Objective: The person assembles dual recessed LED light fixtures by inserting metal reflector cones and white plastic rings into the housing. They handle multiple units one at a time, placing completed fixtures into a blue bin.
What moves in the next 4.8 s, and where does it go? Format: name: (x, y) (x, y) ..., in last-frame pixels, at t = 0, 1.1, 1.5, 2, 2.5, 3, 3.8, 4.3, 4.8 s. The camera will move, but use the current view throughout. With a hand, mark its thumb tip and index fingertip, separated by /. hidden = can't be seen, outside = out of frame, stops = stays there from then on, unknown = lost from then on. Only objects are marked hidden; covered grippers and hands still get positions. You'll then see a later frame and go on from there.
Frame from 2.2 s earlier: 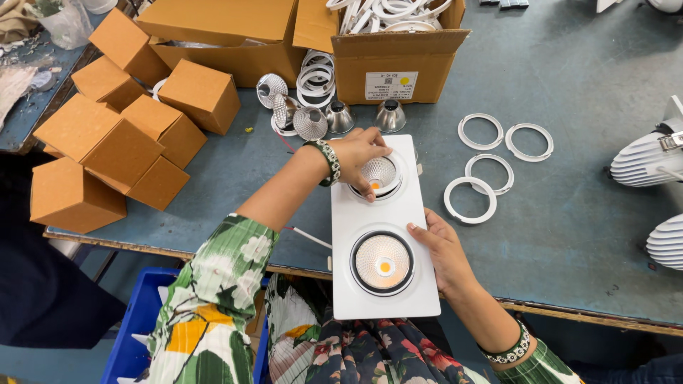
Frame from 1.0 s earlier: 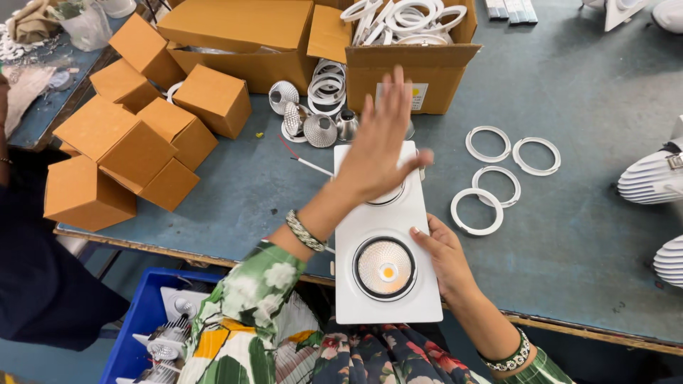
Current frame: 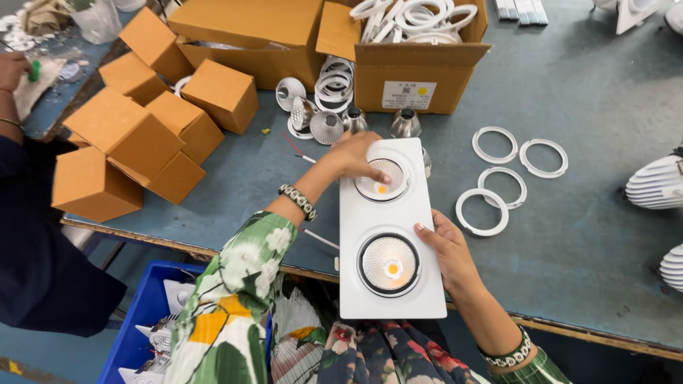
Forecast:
white dual LED light fixture: (390, 227) (387, 228) (370, 221) (376, 222) stops
white plastic ring: (381, 176) (369, 172) stops
white plastic ring: (481, 211) (481, 211) (480, 214) (499, 180) (263, 212) (268, 184) (382, 252) stops
left hand: (384, 185)/(379, 141) (429, 189)/(412, 134) (459, 220)/(471, 199) (470, 191)/(471, 179) (283, 227)/(273, 213) (288, 216)/(283, 160) (381, 290)/(393, 221) (386, 297)/(401, 222) (379, 295)/(403, 228)
right hand: (417, 226)/(411, 210) (414, 226)/(409, 211) (395, 211)/(394, 202) (403, 215)/(394, 201) (408, 233)/(407, 197) (413, 232)/(415, 198) stops

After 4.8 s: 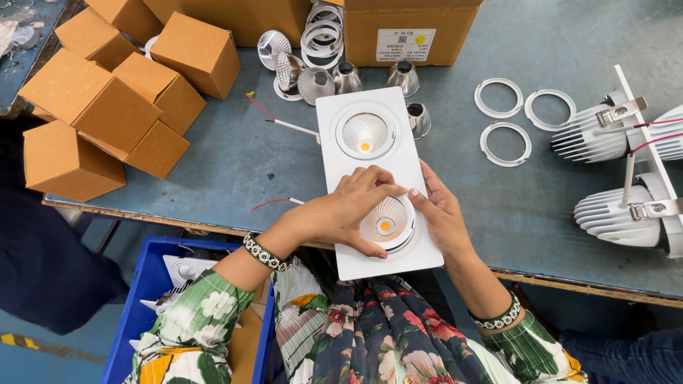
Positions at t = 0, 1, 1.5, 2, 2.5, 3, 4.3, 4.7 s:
white dual LED light fixture: (376, 182) (374, 182) (376, 180) (377, 176) (274, 225) (171, 318) outside outside
white plastic ring: (365, 132) (363, 129) (365, 124) (366, 123) (280, 153) (221, 235) outside hidden
white plastic ring: (383, 219) (384, 212) (384, 209) (389, 209) (326, 252) (260, 318) hidden hidden
left hand: (380, 260)/(403, 191) (435, 222)/(408, 151) (438, 237)/(420, 161) (404, 204)/(388, 141) (273, 208)/(269, 197) (217, 292)/(211, 293) (195, 382)/outside (201, 369)/(196, 357)
right hand: (410, 191)/(411, 161) (423, 179)/(412, 158) (420, 177)/(412, 156) (416, 176)/(408, 158) (358, 194)/(347, 167) (256, 225)/(251, 216) (254, 216)/(230, 181) (248, 226)/(222, 190)

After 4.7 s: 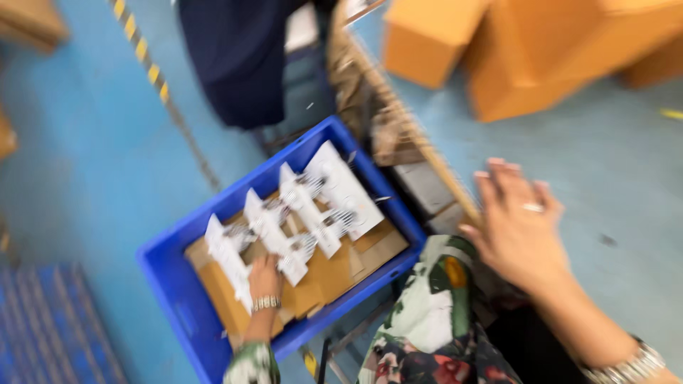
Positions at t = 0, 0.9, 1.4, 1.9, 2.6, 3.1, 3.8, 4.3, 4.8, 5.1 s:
white dual LED light fixture: (235, 261) hidden hidden hidden outside stops
white dual LED light fixture: outside outside outside outside (658, 342) (624, 323) (673, 350) outside (644, 335) outside
right hand: (465, 229)/(484, 176) outside outside outside outside outside outside outside outside outside

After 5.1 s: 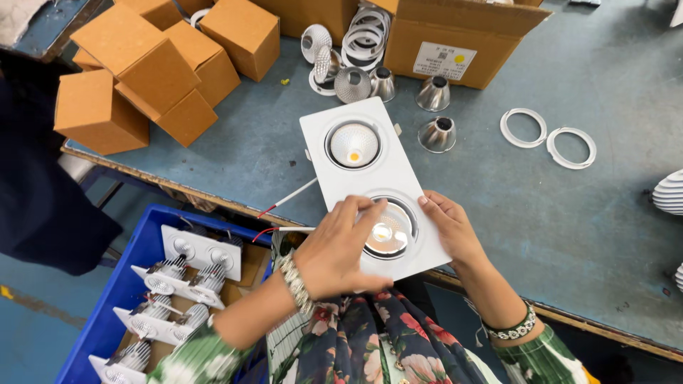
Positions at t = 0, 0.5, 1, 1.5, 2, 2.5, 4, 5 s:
white dual LED light fixture: (371, 190) (369, 192) (367, 192) (363, 193) (365, 193) (364, 190) (357, 190) (366, 185)
left hand: (385, 278)/(379, 195) (382, 267)/(377, 189) (379, 265)/(382, 189) (369, 267)/(380, 195) (370, 275)/(386, 197) outside/(137, 284) (418, 248)/(400, 167) (381, 214)/(381, 187)
right hand: (421, 198)/(406, 199) (416, 203)/(401, 202) (413, 204)/(399, 202) (409, 205)/(395, 204) (410, 205)/(395, 204) (412, 201)/(396, 200) (414, 194)/(388, 194) (414, 194)/(394, 195)

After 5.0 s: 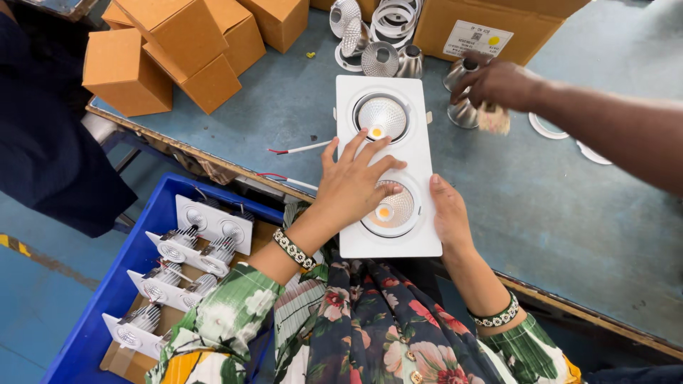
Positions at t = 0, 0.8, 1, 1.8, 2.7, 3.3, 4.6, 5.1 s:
white dual LED light fixture: (386, 165) (390, 163) (386, 161) (386, 164) (374, 169) (386, 159) (366, 168) (360, 173)
white plastic ring: (388, 205) (392, 203) (387, 198) hidden (378, 203) (391, 203) (360, 204) (351, 209)
white plastic ring: (551, 123) (551, 123) (551, 123) (551, 123) (550, 119) (423, 165) (379, 120) (381, 122)
left hand: (400, 194)/(402, 167) (388, 241)/(371, 188) (370, 221)/(339, 181) (351, 213)/(350, 188) (341, 218)/(315, 180) (365, 154)/(408, 155) (386, 147)/(382, 87) (382, 159)/(387, 99)
right hand: (435, 178)/(413, 178) (435, 181)/(416, 181) (422, 170)/(437, 143) (336, 192)/(385, 120) (539, 134)/(552, 116) (449, 183)/(444, 171) (400, 172)/(386, 168) (394, 178)/(380, 168)

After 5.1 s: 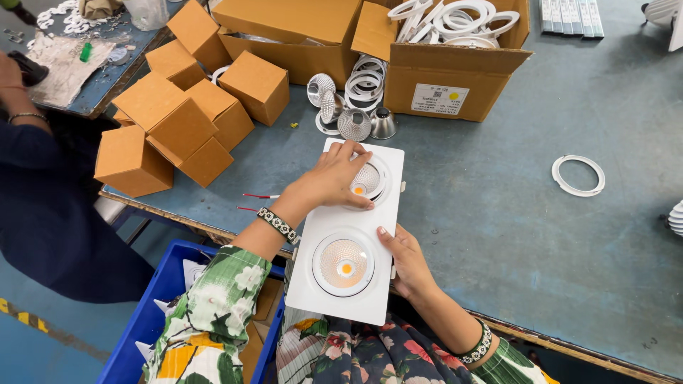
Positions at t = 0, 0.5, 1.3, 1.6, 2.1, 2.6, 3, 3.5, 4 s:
white dual LED light fixture: (349, 226) (349, 229) (346, 226) (348, 227) (358, 233) (355, 230) (350, 230) (348, 230) (327, 226)
white plastic ring: (344, 262) (344, 262) (339, 262) (342, 262) (354, 268) (351, 268) (343, 267) (339, 265) (314, 258)
white plastic ring: (363, 178) (361, 180) (361, 180) (361, 180) (362, 177) (361, 175) (356, 175) (353, 174) (338, 177)
left hand: (368, 211)/(368, 155) (370, 157)/(354, 122) (403, 171)/(377, 116) (370, 166)/(347, 120) (335, 234)/(328, 206) (332, 233)/(330, 208) (323, 232)/(326, 214) (321, 231)/(323, 213) (295, 228)/(305, 215)
right hand: (380, 229)/(368, 220) (380, 228)/(369, 220) (376, 228)/(365, 218) (378, 230)/(367, 221) (324, 187)/(344, 125) (313, 176)/(343, 123) (319, 178)/(344, 125) (313, 179)/(337, 131) (391, 179)/(371, 181)

